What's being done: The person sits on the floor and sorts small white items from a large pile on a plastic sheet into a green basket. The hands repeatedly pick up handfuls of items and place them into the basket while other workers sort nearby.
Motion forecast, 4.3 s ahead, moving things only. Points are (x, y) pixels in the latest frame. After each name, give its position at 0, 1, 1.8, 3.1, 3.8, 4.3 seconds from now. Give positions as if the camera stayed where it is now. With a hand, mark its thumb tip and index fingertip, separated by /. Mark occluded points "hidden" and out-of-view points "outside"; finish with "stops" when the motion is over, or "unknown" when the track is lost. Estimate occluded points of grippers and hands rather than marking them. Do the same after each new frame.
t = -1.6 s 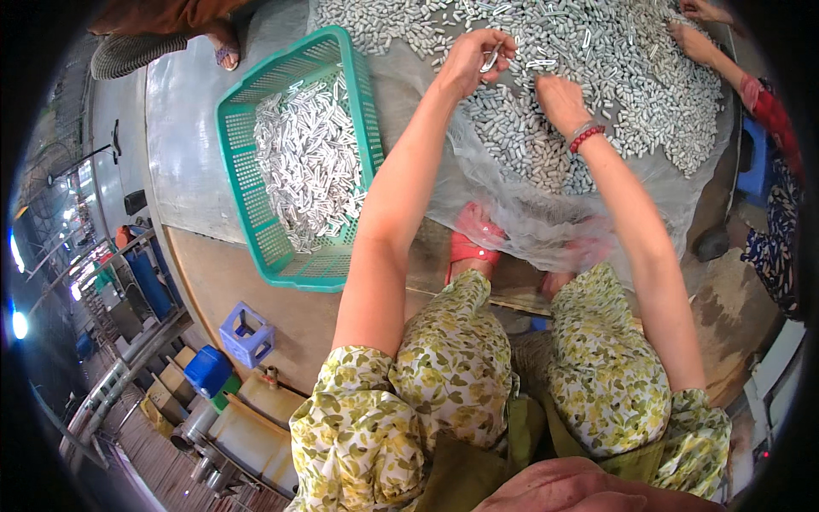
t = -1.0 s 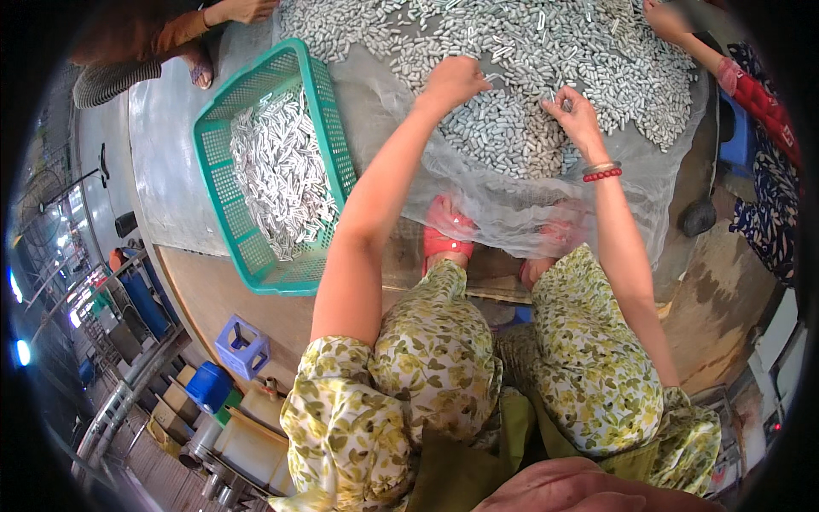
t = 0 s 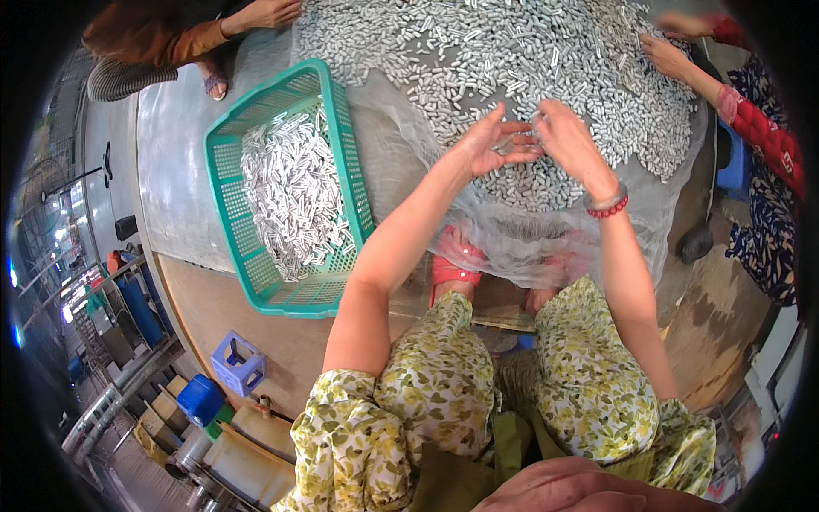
handful of small silver metal pieces: (504, 145) (291, 207) hidden hidden hidden hidden
left hand: (504, 103)/(528, 127) (279, 202)/(279, 193) (459, 129)/(463, 102) (517, 108)/(496, 101) (495, 123)/(492, 131) (499, 150)/(484, 148)
right hand: (535, 122)/(543, 114) (535, 124)/(527, 108) (563, 125)/(551, 106) (550, 140)/(541, 131) (578, 148)/(568, 133) (569, 156)/(555, 152)

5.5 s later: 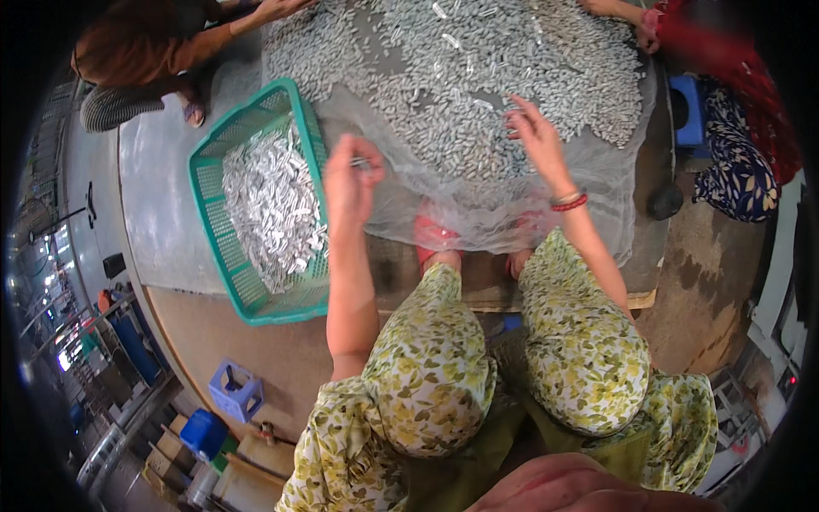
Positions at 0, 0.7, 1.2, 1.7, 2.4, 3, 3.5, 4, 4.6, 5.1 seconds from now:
handful of small silver metal pieces: (360, 163) (418, 118) (449, 98) (437, 95) (417, 91) (466, 91) (465, 88) (464, 85) (458, 99) (434, 126)
few small silver metal pieces: hidden hidden (501, 75) (499, 88) (496, 108) (541, 93) (502, 98) (514, 113) (545, 112) hidden
left hand: (348, 143)/(361, 152) (447, 99)/(430, 97) (449, 103)/(446, 97) (435, 67)/(422, 74) (443, 99)/(437, 95) (485, 74)/(474, 91) (464, 104)/(460, 98) (480, 75)/(482, 81) (464, 106)/(453, 104) (423, 108)/(439, 114)
right hand: (514, 119)/(510, 99) (490, 105)/(483, 95) (501, 82)/(499, 76) (497, 92)/(498, 90) (482, 113)/(490, 113) (549, 87)/(535, 85) (509, 100)/(501, 105) (523, 119)/(523, 119) (547, 109)/(543, 99) (497, 124)/(486, 99)

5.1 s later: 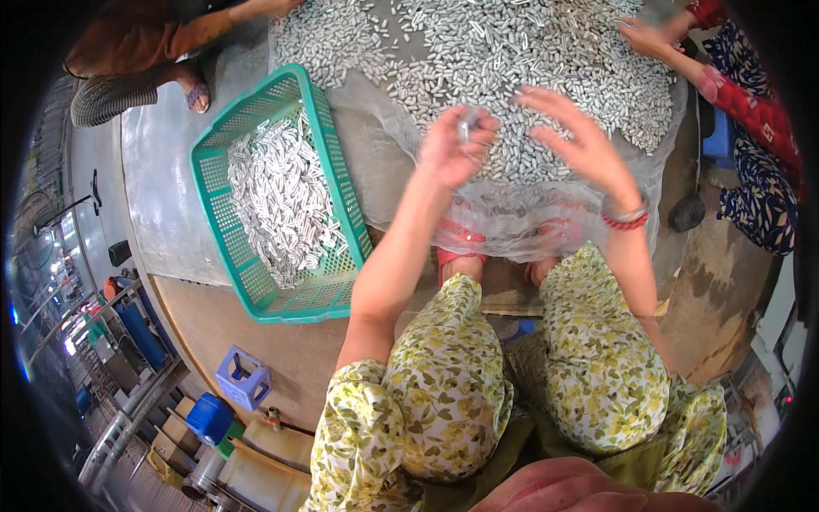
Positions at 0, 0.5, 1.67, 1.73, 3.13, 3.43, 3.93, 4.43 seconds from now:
left hand: (456, 104)/(473, 112) (247, 182)/(223, 170) (487, 93)/(495, 74) (484, 103)/(491, 82) unknown
right hand: (537, 130)/(526, 101) (565, 66)/(586, 54) (596, 128)/(599, 116) (590, 126)/(593, 118) (653, 199)/(665, 175) (600, 183)/(603, 156) (520, 128)/(516, 89) (544, 117)/(541, 110)

